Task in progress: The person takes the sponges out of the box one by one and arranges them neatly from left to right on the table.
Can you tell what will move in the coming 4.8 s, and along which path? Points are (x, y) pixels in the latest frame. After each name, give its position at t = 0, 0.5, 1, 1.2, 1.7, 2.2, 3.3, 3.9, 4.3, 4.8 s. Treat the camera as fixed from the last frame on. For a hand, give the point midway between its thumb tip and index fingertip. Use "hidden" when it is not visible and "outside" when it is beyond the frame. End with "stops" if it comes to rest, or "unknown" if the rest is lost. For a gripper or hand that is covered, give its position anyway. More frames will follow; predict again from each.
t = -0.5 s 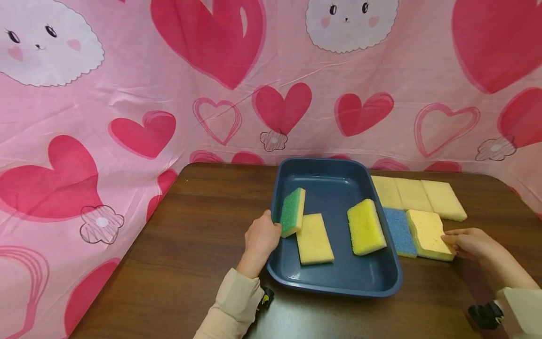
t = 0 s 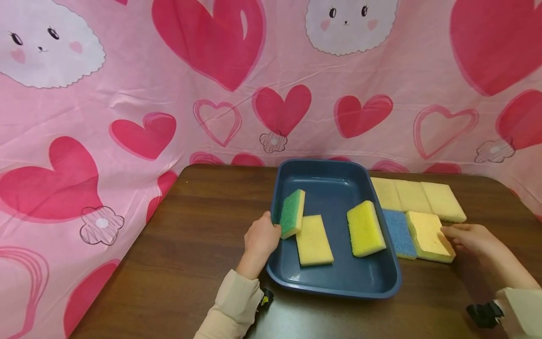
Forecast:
right hand: (451, 232) (442, 201) (397, 185) (377, 181) (345, 182) (318, 197) (297, 214) (299, 216) (303, 214) (308, 209)

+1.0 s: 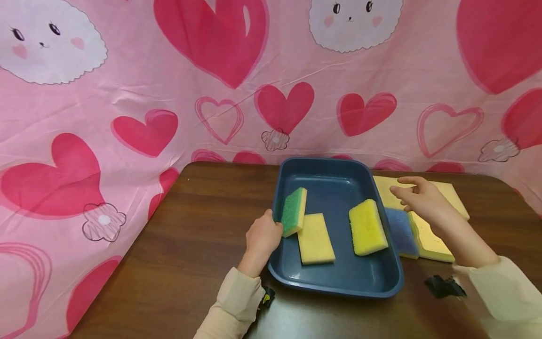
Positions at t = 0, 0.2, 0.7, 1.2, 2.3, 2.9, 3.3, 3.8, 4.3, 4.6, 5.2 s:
green-topped yellow sponge: (294, 212) (294, 212) (294, 212) (294, 212) (293, 212) (294, 210) (297, 206) (300, 204) (303, 201) (307, 197) (315, 198)
right hand: (400, 184) (380, 180) (347, 180) (320, 196) (298, 212) (301, 214) (305, 212) (310, 207) (313, 203) (317, 198) (325, 199)

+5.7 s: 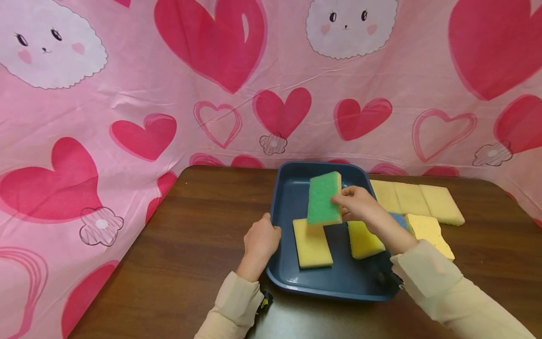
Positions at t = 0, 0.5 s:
green-topped yellow sponge: (324, 199) (347, 198)
right hand: (336, 199) (359, 198)

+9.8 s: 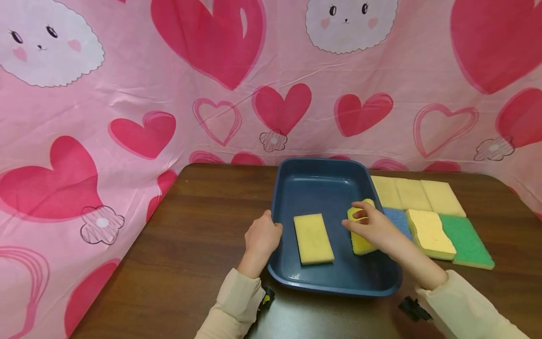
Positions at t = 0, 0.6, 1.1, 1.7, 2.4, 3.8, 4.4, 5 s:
flat rectangular yellow sponge: (313, 239) (313, 239) (313, 239) (313, 239) (311, 241) (309, 240) (311, 236) (330, 222)
right hand: (350, 214) (330, 231) (325, 238) (327, 249) (327, 253) (325, 250) (325, 241) (346, 228)

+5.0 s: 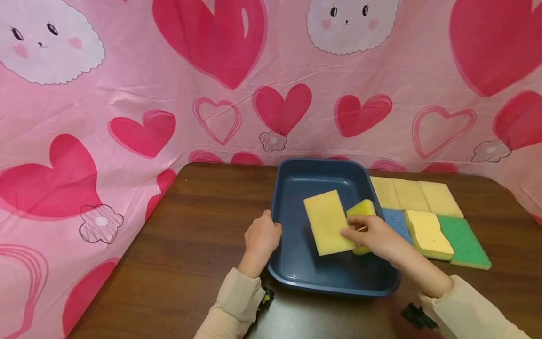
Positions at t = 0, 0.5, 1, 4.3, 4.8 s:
flat rectangular yellow sponge: (329, 222) (369, 221) (398, 236) hidden hidden
right hand: (346, 228) (388, 229) (423, 243) unknown

